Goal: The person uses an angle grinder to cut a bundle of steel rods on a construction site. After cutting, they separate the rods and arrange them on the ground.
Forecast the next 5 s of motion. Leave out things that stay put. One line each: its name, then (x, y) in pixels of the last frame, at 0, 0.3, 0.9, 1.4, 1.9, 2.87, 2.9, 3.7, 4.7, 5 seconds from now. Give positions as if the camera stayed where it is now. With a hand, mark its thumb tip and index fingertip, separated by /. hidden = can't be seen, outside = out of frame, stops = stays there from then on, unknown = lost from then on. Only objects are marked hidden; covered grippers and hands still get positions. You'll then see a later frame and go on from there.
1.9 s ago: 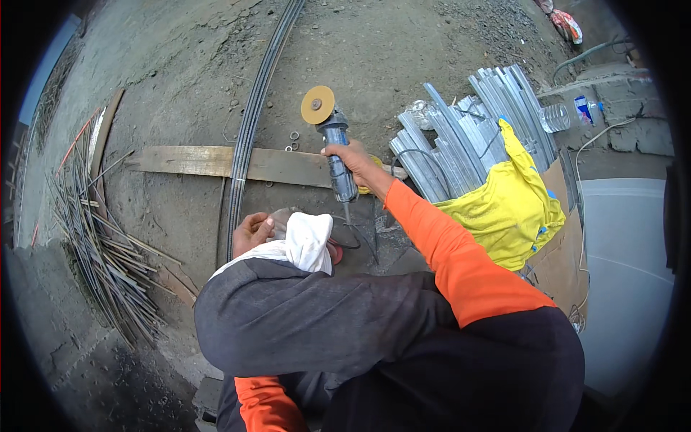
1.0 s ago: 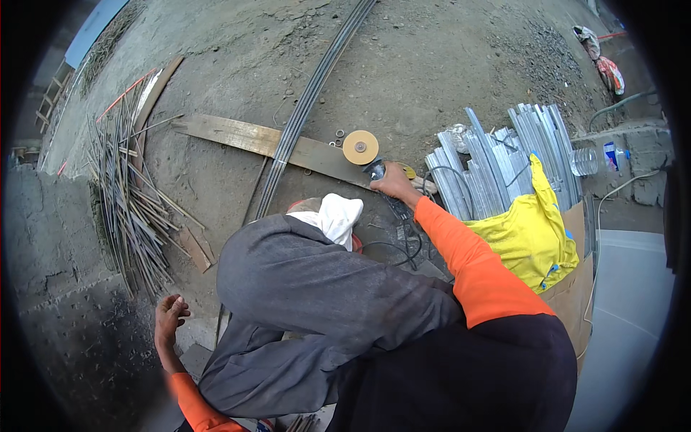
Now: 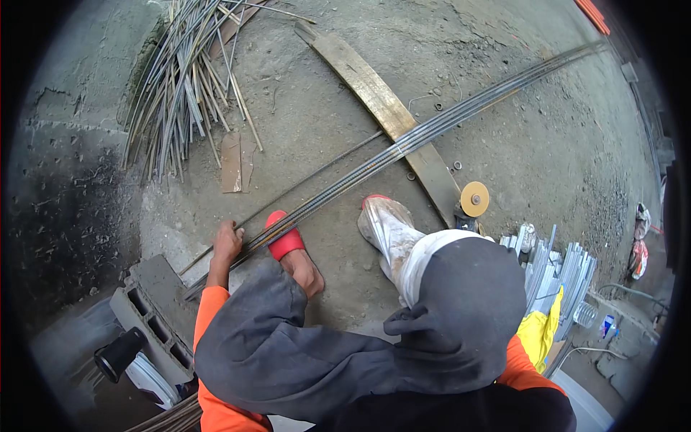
short steel rod: (279, 198) (289, 197) (242, 159) (143, 84) hidden hidden hidden hidden hidden hidden
short steel rod: hidden hidden hidden hidden hidden (311, 206) (311, 205) (308, 189) (287, 190) (293, 204)
left hand: (241, 230)/(233, 223) (250, 229)/(242, 224) (217, 198)/(212, 197) (164, 80)/(156, 76) (298, 223)/(297, 224) (286, 216)/(286, 222) (286, 215)/(286, 221) (296, 203)/(283, 205) (279, 195)/(268, 197) (281, 210)/(275, 215)
right hand: (462, 257)/(474, 246) (437, 222)/(440, 214) (369, 226)/(368, 221) (370, 214)/(371, 211) (381, 216)/(384, 213) (425, 162)/(428, 158) (430, 153)/(433, 149) (413, 142)/(421, 114) (410, 138)/(417, 111) (408, 138)/(414, 111)

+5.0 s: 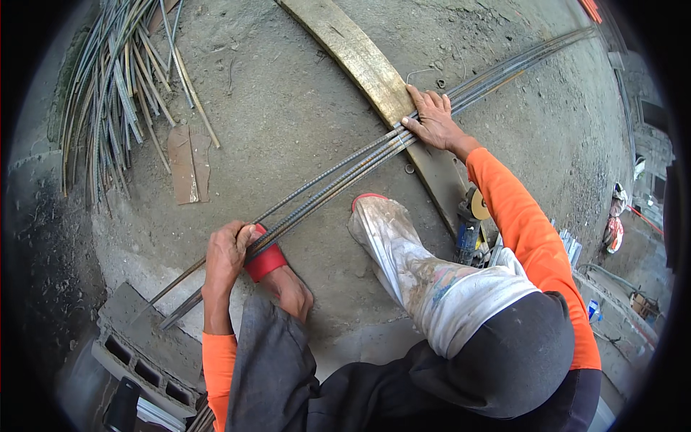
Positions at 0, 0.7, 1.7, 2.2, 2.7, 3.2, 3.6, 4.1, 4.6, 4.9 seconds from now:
short steel rod: (265, 216) (265, 210) (224, 187) (64, 73) hidden hidden hidden hidden hidden hidden
short steel rod: hidden hidden hidden hidden hidden (131, 79) (155, 33) hidden hidden hidden
short steel rod: hidden hidden hidden hidden (273, 232) (272, 233) (270, 234) (269, 236) (287, 217) (292, 210)
left hand: (251, 228)/(243, 233) (249, 226)/(242, 231) (216, 200)/(205, 204) (81, 59)/(65, 65) (271, 236)/(268, 238) (167, 138)/(157, 147) (174, 126)/(174, 127) (254, 221)/(250, 216) (270, 233)/(264, 234) (269, 229)/(265, 233)
right hand: (403, 120)/(411, 86) (399, 123)/(408, 89) (410, 126)/(419, 91) (408, 125)/(415, 88) (411, 123)/(416, 86) (413, 123)/(418, 87) (412, 124)/(418, 88) (410, 121)/(414, 89) (410, 115)/(414, 90) (409, 105)/(417, 87)

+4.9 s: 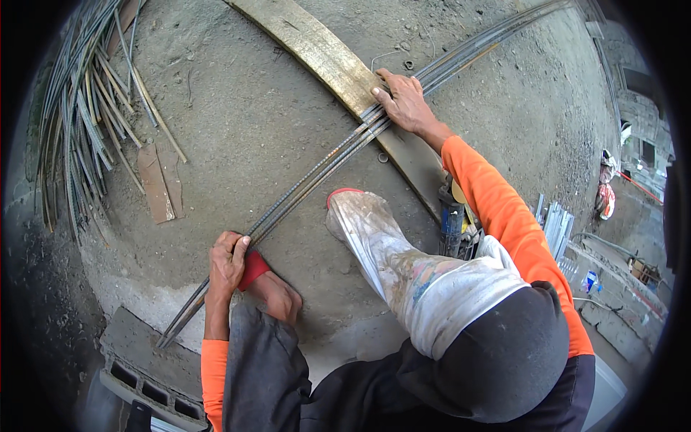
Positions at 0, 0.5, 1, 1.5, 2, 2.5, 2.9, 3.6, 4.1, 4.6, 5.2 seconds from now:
short steel rod: (266, 216) (266, 221) (269, 223) (262, 232) (247, 266) (225, 252) (218, 261) hidden hidden hidden hidden
short steel rod: hidden hidden hidden hidden hidden (252, 244) (252, 244) (252, 244) (262, 230) stops
left hand: (246, 238)/(243, 242) (242, 245)/(236, 260) (235, 264)/(228, 279) (233, 271)/(226, 288) (228, 309)/(216, 323) (215, 273)/(195, 279) (207, 287)/(203, 297) (191, 182)/(177, 172) (256, 240)/(251, 241) (247, 239)/(244, 255) (248, 243)/(243, 258)
right hand: (374, 91)/(382, 71) (363, 74)/(377, 75) (357, 78)/(376, 85) (353, 80)/(373, 84) (347, 79)/(368, 82) (350, 80)/(373, 82) (358, 80)/(376, 78) (363, 78)/(378, 78) (366, 71)/(376, 71) (367, 78)/(378, 72) (355, 88)/(376, 76)

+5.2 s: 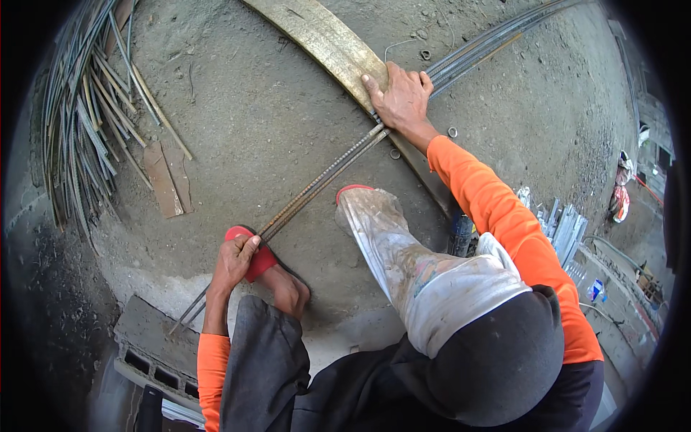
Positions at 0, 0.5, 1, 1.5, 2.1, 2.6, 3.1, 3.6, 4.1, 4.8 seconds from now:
short steel rod: (270, 225) (274, 230) (277, 246) (273, 266) (290, 282) (248, 266) (225, 271) (239, 261) (140, 283) hidden
short steel rod: (276, 229) (276, 229) (276, 229) (276, 229) (276, 229) (276, 229) (276, 229) (276, 229) (276, 229) (259, 248)
left hand: (257, 239)/(252, 252) (250, 257)/(244, 278) (252, 280)/(244, 309) (248, 301)/(235, 322) (247, 298)/(225, 331) (235, 292)/(224, 297) (212, 274)/(199, 277) (234, 269)/(226, 271) (156, 291)/(150, 294) (263, 248)/(249, 242)
right hand: (367, 80)/(390, 67) (364, 82)/(386, 73) (363, 80)/(383, 76) (359, 74)/(378, 75) (353, 74)/(376, 67) (360, 74)/(381, 63) (356, 72)/(377, 62) (361, 71)/(379, 62) (369, 72)/(387, 63) (370, 72)/(384, 63)

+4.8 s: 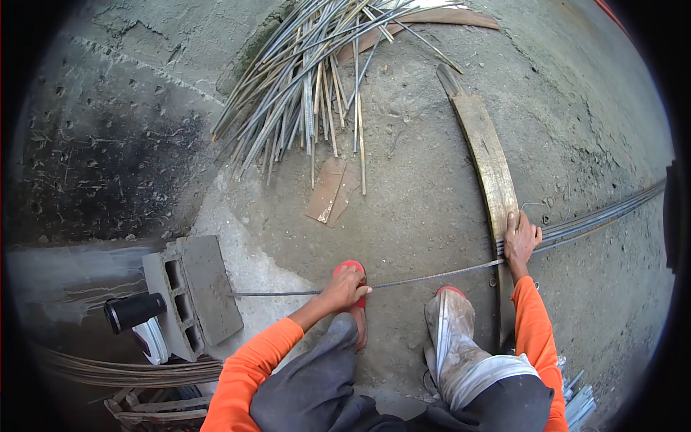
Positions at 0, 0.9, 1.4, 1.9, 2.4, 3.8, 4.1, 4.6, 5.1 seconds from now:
short steel rod: (369, 287) (388, 284) (387, 286) (394, 295) (447, 286) (394, 303) (412, 325) (452, 291) (381, 297)
left hand: (368, 290)/(360, 280) (360, 286)/(349, 291) (345, 293)/(325, 303) (348, 306)/(321, 324) (397, 303)/(354, 308) (376, 311)/(357, 310) (361, 338)/(332, 340) (376, 287)/(356, 278) (336, 295)/(321, 287)

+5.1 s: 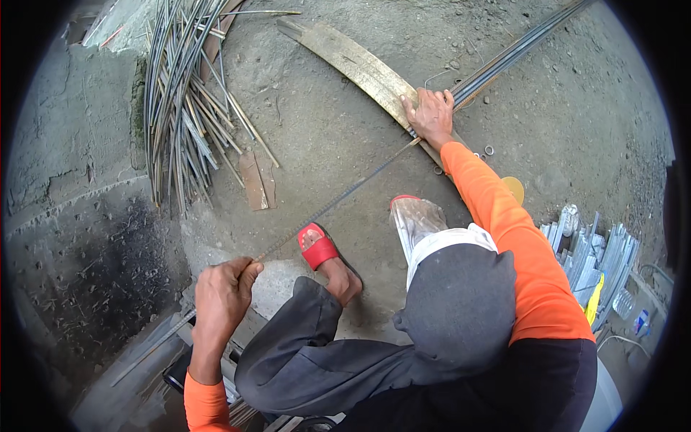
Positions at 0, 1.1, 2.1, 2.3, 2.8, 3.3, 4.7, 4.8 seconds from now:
bundle of long steel rods: (499, 65) (499, 65) (499, 65) (499, 65) (499, 65) (499, 65) (520, 61) (518, 61)
short steel rod: (268, 254) (333, 260) (319, 230) (321, 230) (331, 213) (99, 168) hidden hidden
left hand: (259, 267)/(250, 266) (303, 291)/(305, 306) (289, 254)/(281, 259) (294, 253)/(285, 257) (295, 257)/(289, 262) (126, 144)/(107, 152) (315, 225)/(312, 215) (319, 214)/(315, 204)
right hand: (403, 98)/(419, 98) (410, 100)/(424, 96) (412, 97)/(427, 91) (415, 100)/(430, 96) (419, 100)/(431, 92) (412, 98)/(423, 90) (495, 85)/(484, 87) (490, 87)/(480, 90)

